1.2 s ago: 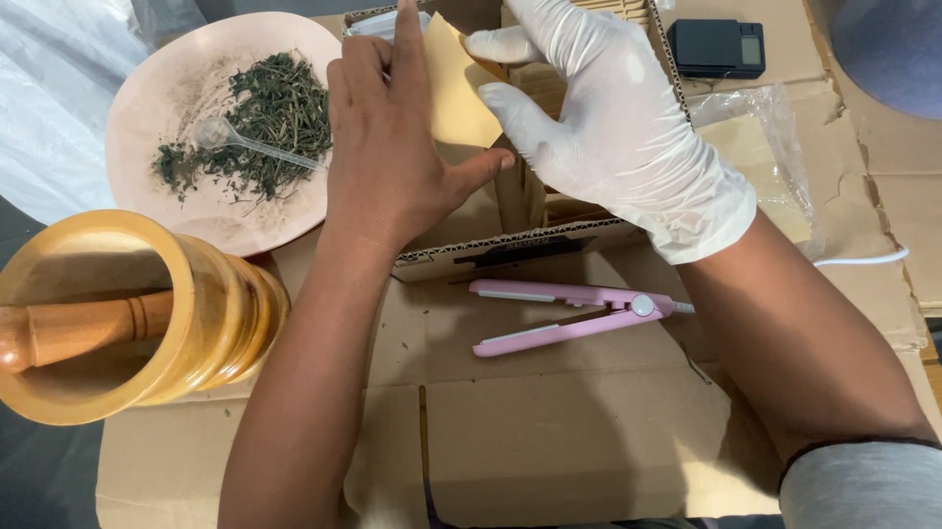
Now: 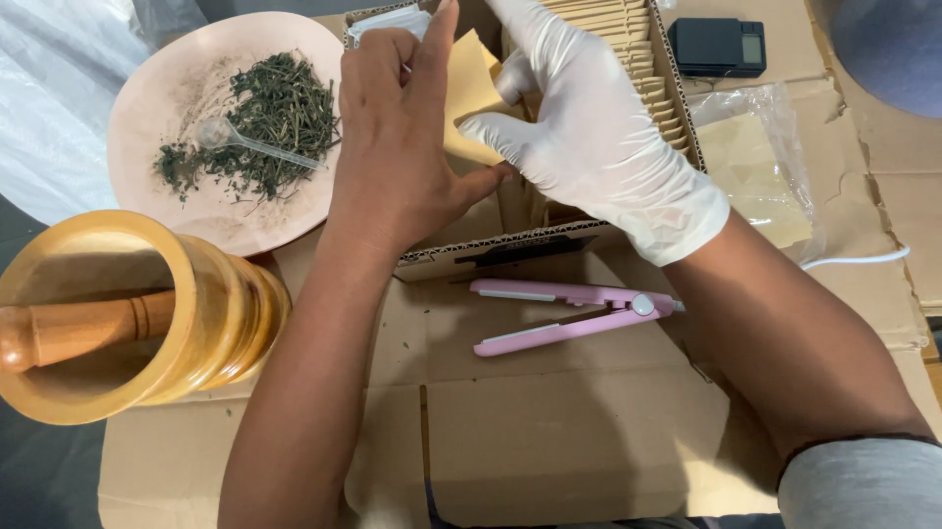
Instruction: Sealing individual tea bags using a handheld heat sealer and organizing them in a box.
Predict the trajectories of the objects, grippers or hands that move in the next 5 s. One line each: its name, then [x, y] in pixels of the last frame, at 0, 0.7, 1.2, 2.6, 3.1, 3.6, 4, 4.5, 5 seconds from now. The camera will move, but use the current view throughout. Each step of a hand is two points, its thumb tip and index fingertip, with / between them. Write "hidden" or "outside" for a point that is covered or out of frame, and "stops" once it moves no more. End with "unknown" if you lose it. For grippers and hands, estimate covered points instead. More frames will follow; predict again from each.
tan paper tea sachet: [471, 97] [474, 92] [470, 88] [455, 147] [461, 149] [467, 154] [474, 149] [478, 79] [485, 83]
left hand: [512, 173]/[445, 4] [508, 165]/[443, 11] [507, 161]/[432, 7] [457, 95]/[442, 70] [443, 87]/[423, 82] [450, 91]/[411, 85] [441, 84]/[406, 86] [512, 168]/outside [493, 163]/[432, 7]
right hand: [486, 117]/outside [482, 76]/[496, 22] [494, 79]/[496, 19] [479, 103]/[457, 1] [504, 83]/[502, 87] [489, 103]/[489, 80] [493, 86]/[516, 90] unknown

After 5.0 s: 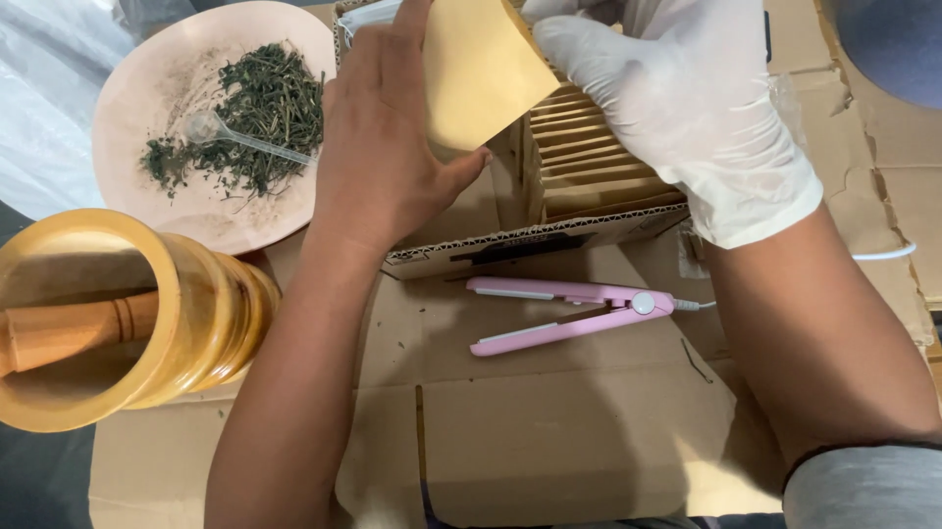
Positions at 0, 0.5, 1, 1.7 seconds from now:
left hand: [489, 157]/outside [486, 163]/[452, 2] [480, 160]/[441, 3] [482, 152]/outside
right hand: [553, 46]/[633, 16] [529, 100]/[503, 50] [519, 97]/[511, 76] [501, 94]/[500, 63]

